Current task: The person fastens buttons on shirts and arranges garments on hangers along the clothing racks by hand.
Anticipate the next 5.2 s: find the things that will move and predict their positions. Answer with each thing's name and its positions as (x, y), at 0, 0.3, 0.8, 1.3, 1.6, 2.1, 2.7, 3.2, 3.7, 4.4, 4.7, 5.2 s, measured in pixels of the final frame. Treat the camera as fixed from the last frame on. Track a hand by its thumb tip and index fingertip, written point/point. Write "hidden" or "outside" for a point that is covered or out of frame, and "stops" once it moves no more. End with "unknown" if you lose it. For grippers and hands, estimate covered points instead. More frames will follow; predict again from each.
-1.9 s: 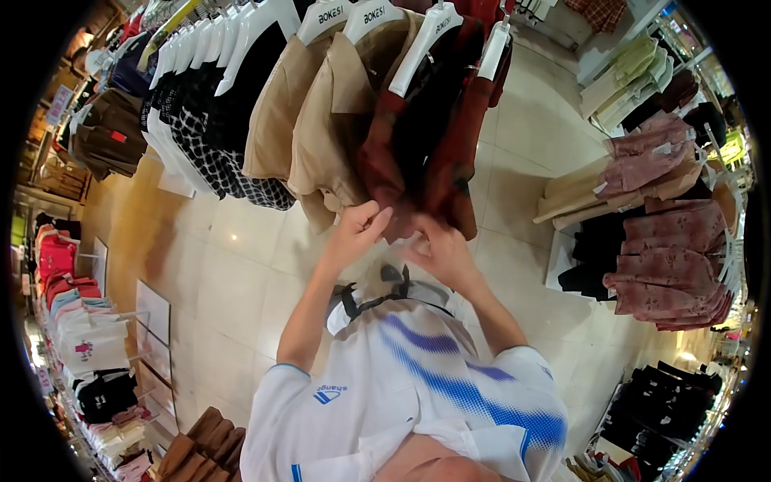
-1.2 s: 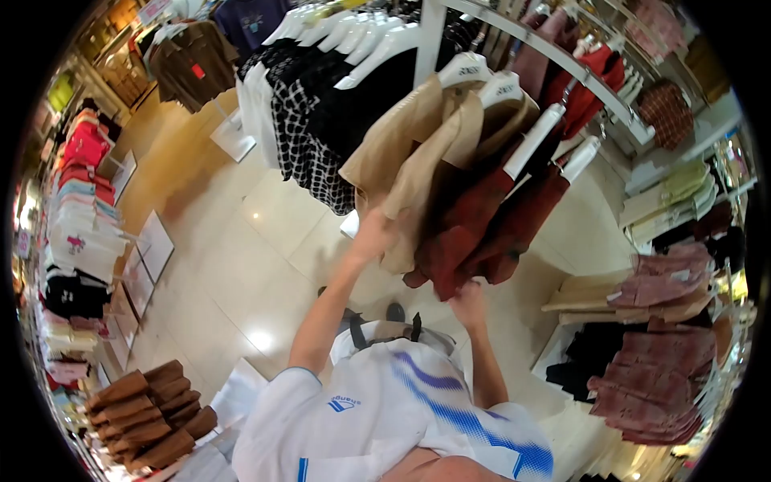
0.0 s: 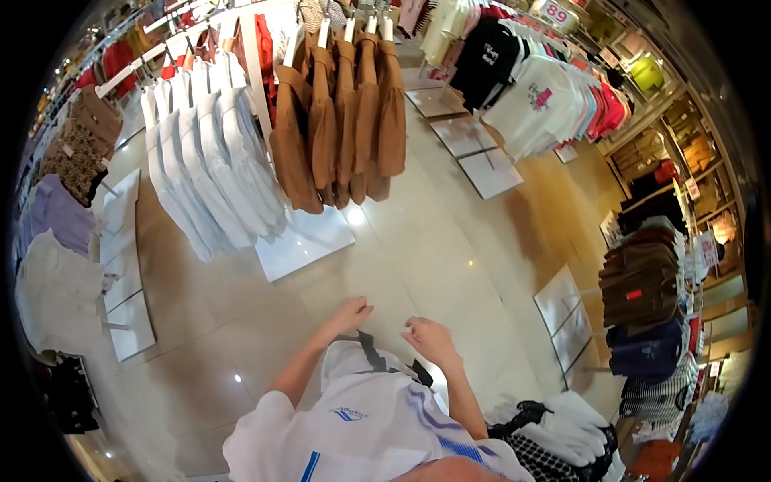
brown collared blouse with paper tag: (390, 114) (390, 114) (391, 96) (388, 99) (380, 102) (375, 95) (337, 131) (359, 116) (345, 153) (377, 85) stops
left hand: (374, 308)/(364, 310) (375, 287)/(365, 292) (403, 161)/(380, 158) (372, 154)/(370, 158) (366, 162)/(361, 166) (383, 165)/(370, 169) (363, 173)/(354, 188) (381, 184)/(369, 198) (387, 217)/(388, 234) (401, 103)/(400, 108) (391, 56)/(387, 60) (364, 46)/(359, 45)
right hand: (408, 332)/(413, 325) (393, 299)/(392, 292) (445, 217)/(443, 214) (463, 184)/(459, 183) (463, 180)/(461, 179) (455, 168)/(451, 168) (450, 125)/(448, 125) (392, 108)/(388, 95) (380, 121)/(379, 122) (343, 43)/(339, 41) (356, 39)/(356, 38) (368, 29)/(366, 31)

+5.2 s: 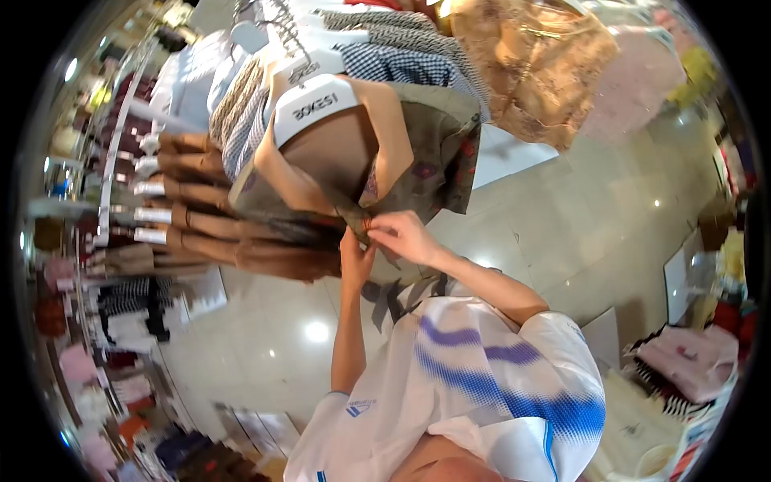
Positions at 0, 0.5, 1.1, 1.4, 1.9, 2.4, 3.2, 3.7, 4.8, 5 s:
olive floral shirt with tan collar: (361, 187) (374, 196) (367, 185) (364, 184) (377, 177) (371, 178) (369, 192) stops
left hand: (377, 237)/(368, 222) (369, 243)/(366, 228) (377, 243)/(371, 220) (367, 236)/(357, 230) (376, 230)/(374, 226) (379, 229)/(375, 224) (391, 238)/(384, 229) (384, 242)/(379, 238) (378, 241)/(374, 226) (376, 239)/(369, 221)
right hand: (374, 234)/(372, 230) (398, 222)/(393, 216) (385, 224)/(382, 216) (389, 226)/(392, 218) (388, 230)/(392, 222) (390, 228)/(393, 219) (393, 235)/(397, 227) (393, 239)/(397, 231) (385, 242)/(371, 232) (387, 242)/(370, 235)

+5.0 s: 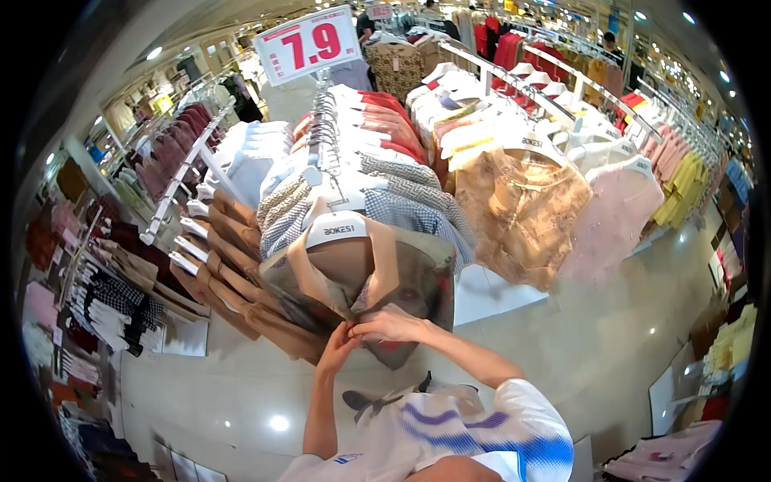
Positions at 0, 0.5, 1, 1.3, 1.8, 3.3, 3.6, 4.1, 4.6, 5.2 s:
left hand: (359, 339)/(357, 324) (365, 331)/(366, 323) (364, 332)/(362, 328) (365, 330)/(363, 327) (363, 332)/(358, 329) (357, 324)/(357, 324) (363, 326)/(359, 322) (371, 324)/(368, 317) (369, 323)/(369, 311) (374, 324)/(370, 307)
right hand: (366, 340)/(355, 331) (371, 332)/(368, 324) (367, 336)/(366, 324) (368, 334)/(367, 323) (366, 334)/(367, 324) (368, 321)/(371, 316) (366, 323)/(370, 315) (375, 320)/(371, 312) (377, 319)/(377, 314) (381, 322)/(384, 318)

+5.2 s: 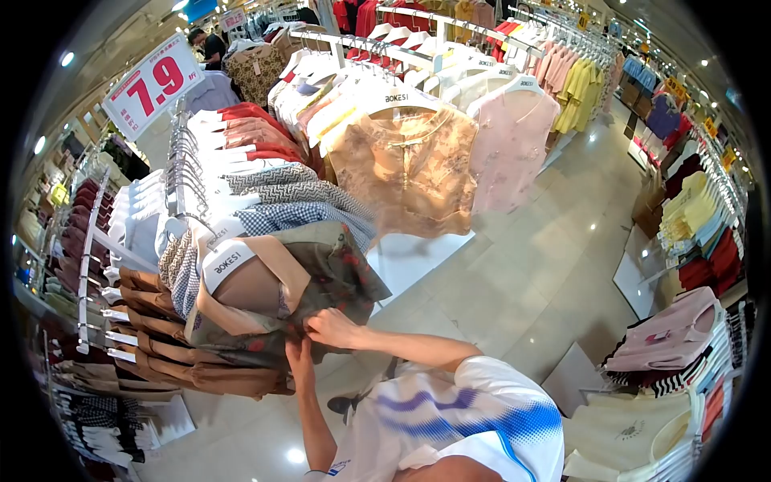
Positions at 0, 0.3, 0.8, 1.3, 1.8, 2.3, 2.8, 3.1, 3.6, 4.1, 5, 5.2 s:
left hand: (308, 337)/(298, 322) (306, 339)/(299, 326) (306, 341)/(306, 336) (301, 332)/(301, 327) (294, 332)/(291, 329) (289, 327)/(287, 326) (285, 332)/(287, 328) (282, 334)/(282, 330) (280, 334)/(278, 329) (282, 333)/(274, 328) (282, 332)/(273, 322) (282, 331)/(272, 322)
right hand: (313, 333)/(313, 327) (314, 334)/(314, 329) (310, 340)/(311, 333) (305, 327)/(304, 318) (299, 322)/(303, 317) (297, 329)/(302, 325) (288, 333)/(292, 327) (284, 336)/(288, 328) (284, 339)/(266, 333) (284, 334)/(283, 324) stops

